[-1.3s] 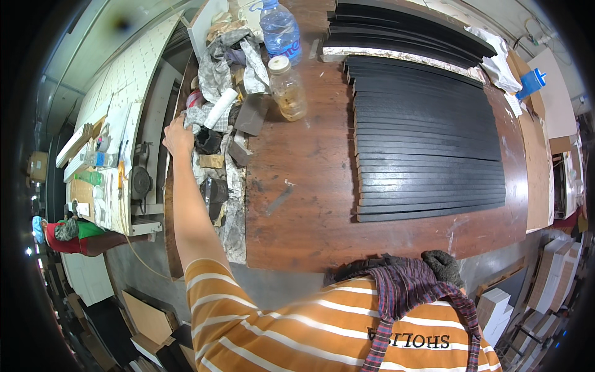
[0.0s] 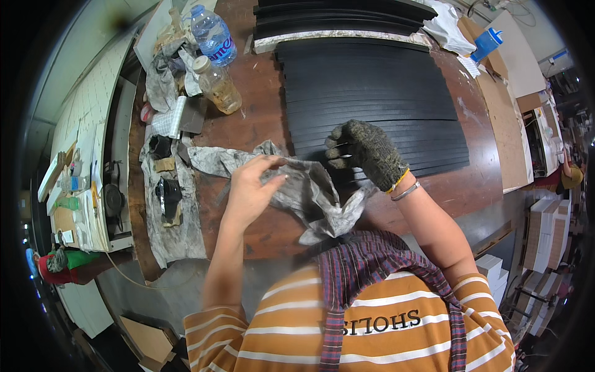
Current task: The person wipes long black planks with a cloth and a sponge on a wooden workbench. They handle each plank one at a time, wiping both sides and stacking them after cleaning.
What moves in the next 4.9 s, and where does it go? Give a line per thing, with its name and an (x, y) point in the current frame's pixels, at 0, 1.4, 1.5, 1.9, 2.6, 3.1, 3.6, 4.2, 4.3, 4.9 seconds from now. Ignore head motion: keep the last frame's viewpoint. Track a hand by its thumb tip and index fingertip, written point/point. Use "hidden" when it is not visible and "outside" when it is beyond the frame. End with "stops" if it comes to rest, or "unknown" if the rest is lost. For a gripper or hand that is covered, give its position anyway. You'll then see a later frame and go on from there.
stained grey-white cloth: (293, 189) (197, 152) (167, 121) (207, 78) (212, 151) (209, 86) (334, 124) (400, 123) (418, 121) (419, 122)
small white-capped bottle of yellowish liquid: (218, 86) (218, 86) (218, 86) (225, 91) (187, 116) (226, 117) stops
left hand: (287, 183)/(285, 165) (164, 140)/(162, 136) (144, 109)/(138, 106) (213, 68)/(206, 53) (167, 140)/(177, 132) (194, 93)/(189, 78) (336, 105)/(333, 96) (418, 150)/(426, 127) (433, 148)/(442, 126) (444, 144)/(443, 126)
right hand: (349, 130)/(337, 135) (333, 126)/(332, 124) (349, 135)/(348, 133) (427, 183)/(426, 179) (426, 186)/(428, 184) (426, 184)/(428, 181) (437, 184)/(445, 176) (445, 143)/(447, 131) (445, 143)/(446, 132) (445, 148)/(446, 135)

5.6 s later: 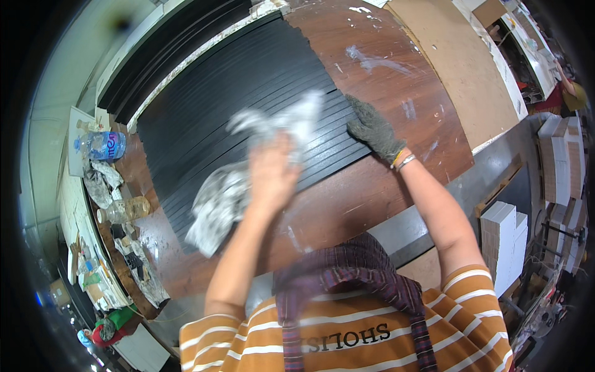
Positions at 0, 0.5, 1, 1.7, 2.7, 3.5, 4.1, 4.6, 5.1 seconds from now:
stained grey-white cloth: (246, 172) (285, 168) (231, 194) (175, 269) (153, 211) (193, 198) (193, 176) (138, 129) (143, 145)
side-by-side batch of long black planks: (246, 126) (246, 126) (246, 126) (246, 126) (246, 126) (246, 126) (246, 126) (248, 130) (256, 134)
left hand: (298, 168)/(288, 139) (341, 184)/(347, 150) (265, 207)/(266, 179) (163, 265)/(165, 261) (176, 201)/(174, 196) (236, 175)/(237, 172) (228, 181)/(219, 161) (151, 139)/(148, 131) (167, 101)/(160, 99)
right hand: (349, 133)/(352, 101) (353, 157)/(356, 115) (351, 162)/(357, 110) (364, 131)/(367, 98) (364, 112)/(368, 93) (363, 112)/(367, 92) (360, 116)/(364, 96) (294, 45)/(299, 23) (259, 32)/(267, 23)

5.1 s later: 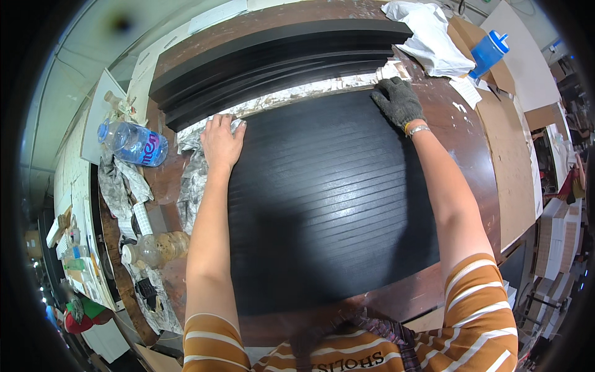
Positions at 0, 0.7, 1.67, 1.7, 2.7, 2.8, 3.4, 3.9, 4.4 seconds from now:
stained grey-white cloth: (195, 167) (208, 225) (200, 186) (195, 186) (206, 229) (206, 163) (201, 172) (274, 187) (277, 239)
side-by-side batch of long black planks: (330, 197) (333, 232) stops
left hand: (242, 125)/(231, 118) (195, 175)/(198, 169) (205, 194)/(201, 183) (202, 197)/(196, 186) (195, 182)/(195, 177) (225, 179)/(222, 169) (203, 177)/(207, 176) (309, 199)/(309, 170) (256, 258)/(249, 238)
right hand: (375, 95)/(381, 86) (408, 128)/(409, 119) (418, 144)/(427, 125) (417, 144)/(427, 124) (419, 142)/(427, 122) (419, 141)/(427, 119) (413, 148)/(422, 120) (415, 139)/(421, 120) (409, 145)/(420, 127)

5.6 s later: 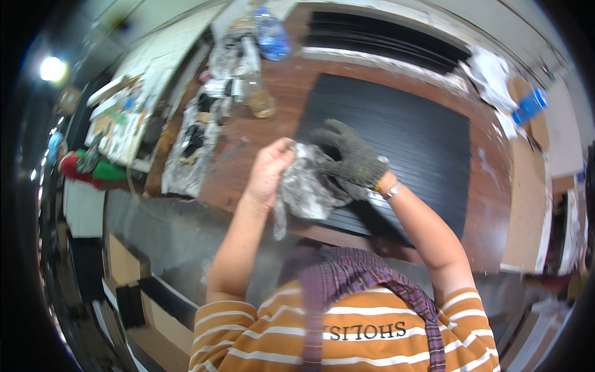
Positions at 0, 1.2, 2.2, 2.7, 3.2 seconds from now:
stained grey-white cloth: (307, 186) (251, 173) (248, 151) (249, 152) (273, 141)
small white-capped bottle of yellowish liquid: (258, 96) (258, 96) (288, 82) (283, 85) (283, 85)
left hand: (294, 153)/(299, 147) (241, 157)/(245, 152) (234, 133)/(236, 123) (237, 131)/(244, 120) (259, 146)/(274, 138)
right hand: (324, 165)/(322, 138) (285, 116)/(290, 114) (279, 95)/(299, 74) (253, 147)/(249, 142) (261, 144)/(266, 140)

